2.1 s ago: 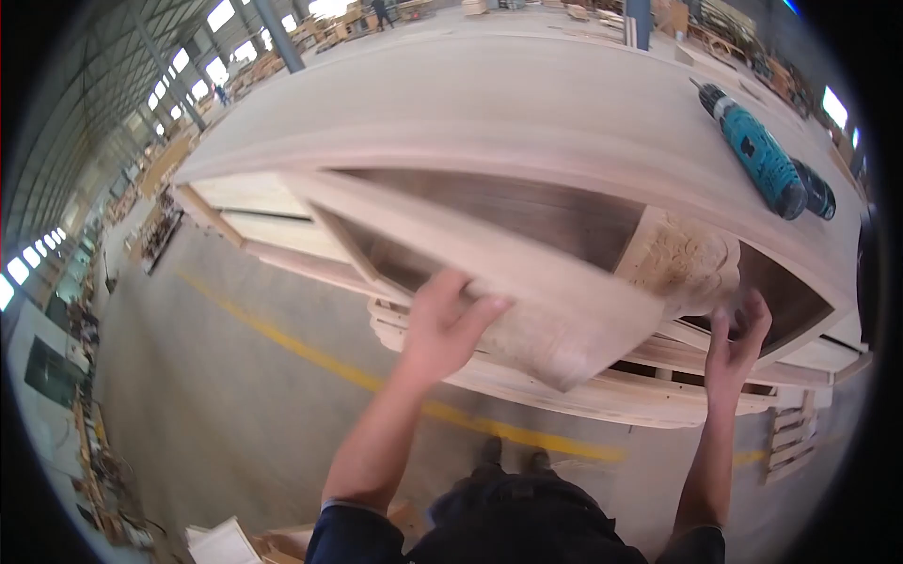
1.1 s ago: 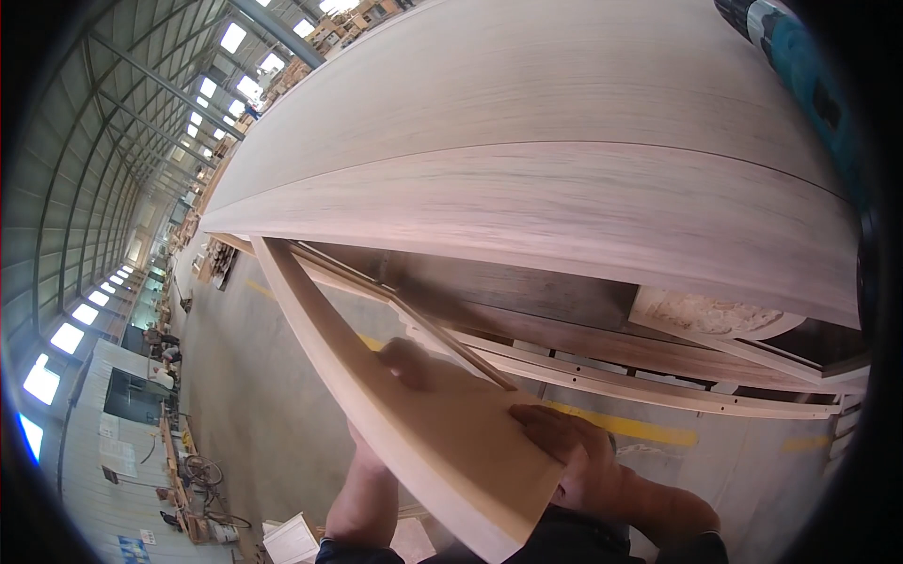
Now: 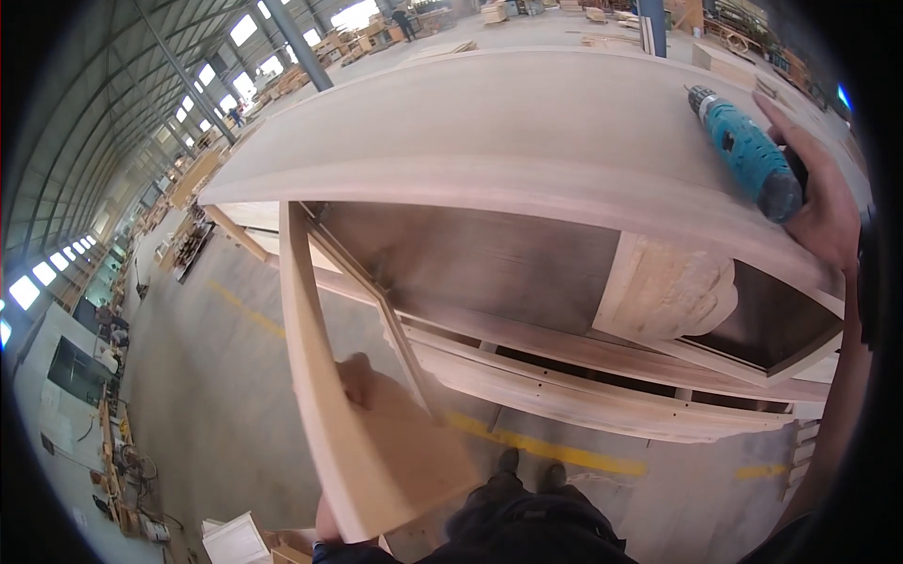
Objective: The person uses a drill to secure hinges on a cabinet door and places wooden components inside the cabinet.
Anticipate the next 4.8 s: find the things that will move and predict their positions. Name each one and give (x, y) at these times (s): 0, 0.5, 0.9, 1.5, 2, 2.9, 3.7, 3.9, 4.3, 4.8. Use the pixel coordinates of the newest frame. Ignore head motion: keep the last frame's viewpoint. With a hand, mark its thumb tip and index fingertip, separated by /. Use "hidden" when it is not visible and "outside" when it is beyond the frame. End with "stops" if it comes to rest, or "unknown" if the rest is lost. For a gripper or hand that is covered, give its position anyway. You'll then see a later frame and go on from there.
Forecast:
teal cordless drill: (751, 152) (621, 254) (512, 322) (438, 226) (431, 222) (438, 215) (435, 210) (434, 210) (440, 212) (432, 211)
wooden cabinet door with carved panel: (360, 360) (318, 372) (299, 359) (307, 366) (309, 369) (302, 373) (309, 373) stops
left hand: (311, 371)/(339, 387) (239, 398)/(265, 410) (178, 377)/(213, 350) (299, 227)/(287, 236) (295, 228)/(288, 237) (349, 220)/(340, 223) (365, 235)/(343, 225) (366, 232)/(358, 232) stops

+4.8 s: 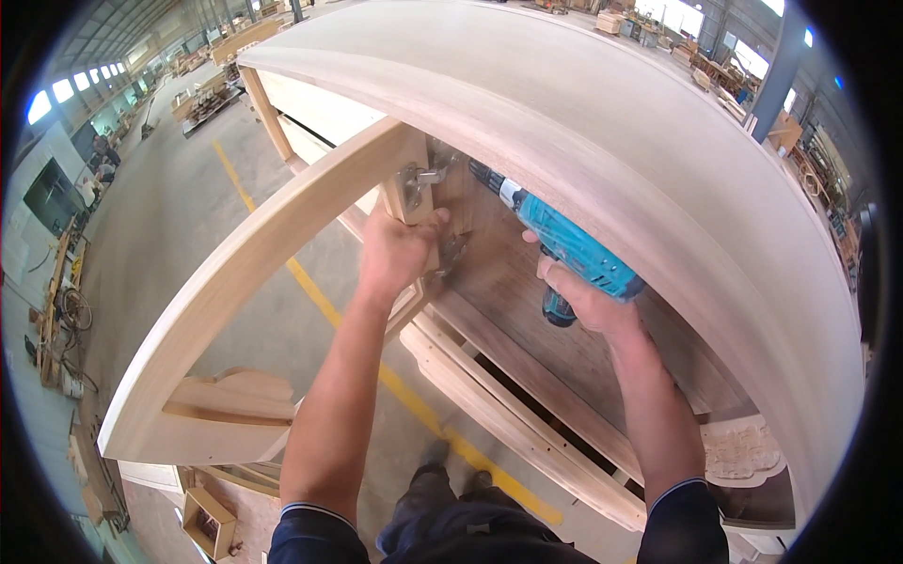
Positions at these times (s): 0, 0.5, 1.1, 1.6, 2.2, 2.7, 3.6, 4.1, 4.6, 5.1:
teal cordless drill: (569, 250) (575, 397) (586, 471) (626, 502) (619, 541) outside outside outside outside outside
wooden cabinet door with carved panel: (275, 324) (273, 337) (301, 361) (472, 414) (557, 366) (583, 387) (612, 362) stops
wooden cabinet door with carved panel: (748, 477) (748, 477) (748, 477) (748, 477) (748, 477) (748, 477) (727, 465) (731, 465) (735, 454) (737, 474)
left hand: (442, 217)/(422, 195) (186, 459)/(133, 454) (240, 533)/(211, 517) (579, 555)/(562, 520) (627, 516)/(650, 470) (616, 563)/(660, 552) (680, 489)/(691, 475) (687, 486)/(698, 473) (717, 466)/(717, 463) (690, 506)/(698, 501)
right hand: (549, 264)/(541, 228) (547, 416)/(543, 395) (561, 488)/(566, 468) (601, 520)/(618, 490) (589, 556)/(602, 542) outside/(598, 561) outside outside outside outside

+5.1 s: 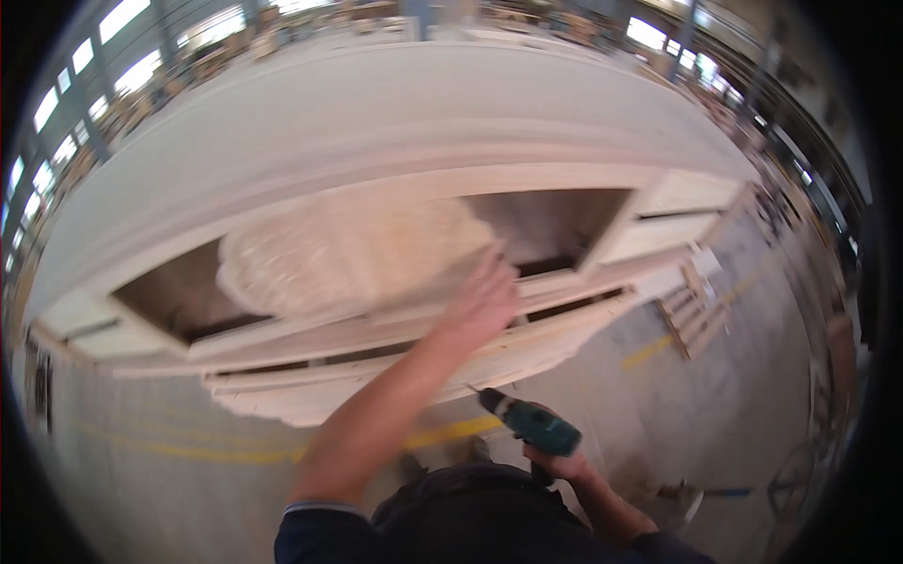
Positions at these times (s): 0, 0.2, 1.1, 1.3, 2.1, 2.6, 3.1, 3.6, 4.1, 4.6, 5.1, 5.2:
teal cordless drill: (536, 426) (520, 426) (551, 428) (553, 425) (531, 440) (523, 447) (512, 466) (559, 434) (572, 430) (575, 432) (585, 406) (597, 399)
wooden cabinet door with carved panel: (491, 235) (481, 235) (593, 254) stops
left hand: (494, 297)/(498, 287) (505, 302)/(508, 279) (545, 164)/(534, 165) (562, 225)/(579, 188) (451, 170)/(551, 123) (471, 160)/(543, 117) (419, 141)/(529, 83) (399, 181)/(487, 77) (405, 183)/(490, 87) (417, 184)/(507, 91) (459, 203)/(519, 144) (503, 305)/(526, 254)
right hand: (523, 451)/(522, 413) (513, 452)/(517, 409) (542, 450)/(550, 410) (549, 447)/(554, 408) (524, 458)/(530, 424) (510, 467)/(519, 434) (504, 483)/(515, 446) (551, 453)/(560, 417) (567, 453)/(574, 411) (571, 455)/(577, 412) (574, 428)/(585, 380) (574, 419)/(591, 372)

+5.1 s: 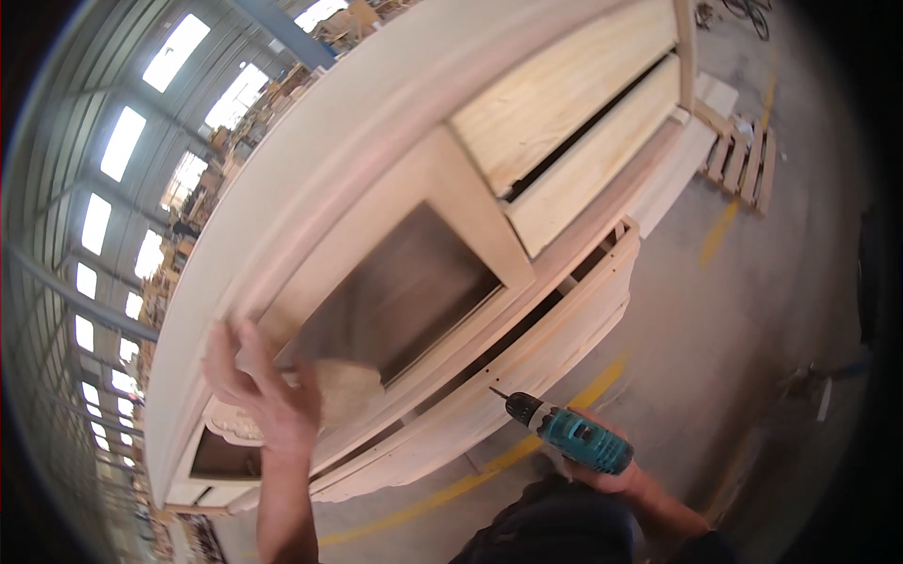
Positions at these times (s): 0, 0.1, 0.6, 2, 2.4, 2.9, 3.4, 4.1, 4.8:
teal cordless drill: (578, 437) (585, 430) (426, 478) (445, 316) (456, 304) stops
wooden cabinet door with carved panel: (367, 324) (367, 324) (367, 324) (593, 377) (595, 372) stops
left hand: (290, 363)/(247, 331) (392, 408)/(358, 375) (449, 497)/(449, 479) (463, 338)/(463, 325) (474, 321)/(474, 307) stops
right hand: (570, 465)/(571, 407) (565, 457)/(563, 406) (430, 401)/(413, 379) (598, 482)/(626, 483) (589, 506)/(620, 488) (597, 508)/(625, 491) (597, 513)/(620, 493) (579, 510)/(610, 497) (591, 516)/(608, 497)

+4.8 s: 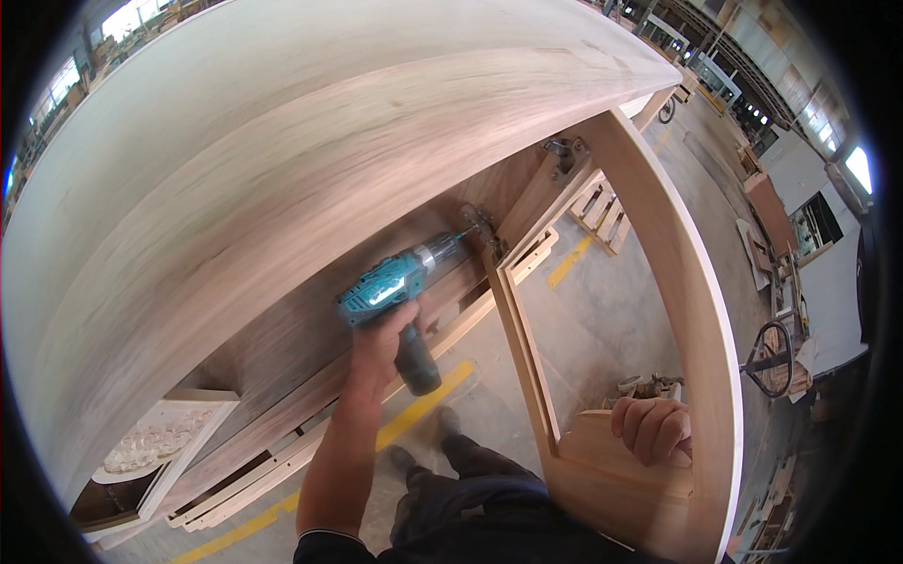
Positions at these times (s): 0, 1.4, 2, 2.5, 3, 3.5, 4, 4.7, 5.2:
teal cordless drill: (391, 285) (389, 286) (392, 283) (323, 405) (260, 550) outside (384, 542) (667, 348) outside
wooden cabinet door with carved panel: (618, 364) (621, 365) (622, 372) (606, 406) (404, 368) (320, 334) (340, 355) stops
left hand: (414, 307)/(412, 289) (414, 296)/(413, 298) (411, 292)/(413, 287) (345, 421)/(346, 403) outside/(267, 546) outside (413, 561)/(398, 530) outside (137, 457)/(101, 453)
right hand: (681, 470)/(661, 461) (675, 469)/(664, 460) (672, 479)/(664, 463) (636, 497)/(628, 473) (439, 360)/(406, 355) (309, 396)/(319, 347) (445, 556)/(425, 510) (671, 401)/(638, 362) outside

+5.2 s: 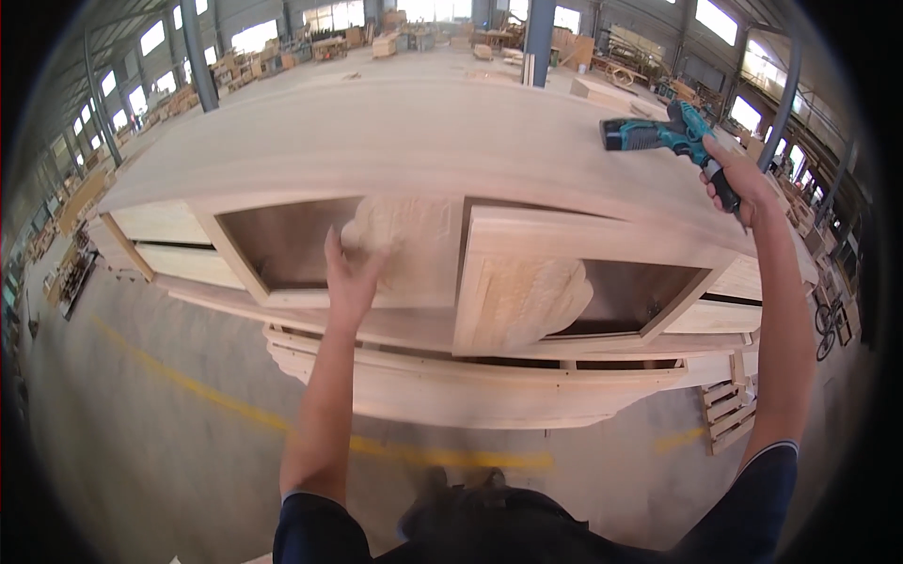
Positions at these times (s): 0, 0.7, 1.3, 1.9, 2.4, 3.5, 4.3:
teal cordless drill: (683, 138) (673, 157) stops
wooden cabinet door with carved panel: (346, 251) (340, 262) (342, 259) (338, 257) (340, 254) (344, 247) (367, 246)
left hand: (384, 250)/(337, 228) (369, 260)/(347, 251) (374, 257)/(353, 248) (376, 255)/(354, 247) (374, 255)/(352, 245) (371, 253)/(353, 244) (395, 298)/(368, 279)
right hand: (704, 134)/(710, 171) (676, 259)/(682, 266) (558, 274)/(564, 250) (555, 264)/(558, 249) (554, 264)/(559, 261) (553, 263)/(558, 259) (580, 387)/(578, 386)

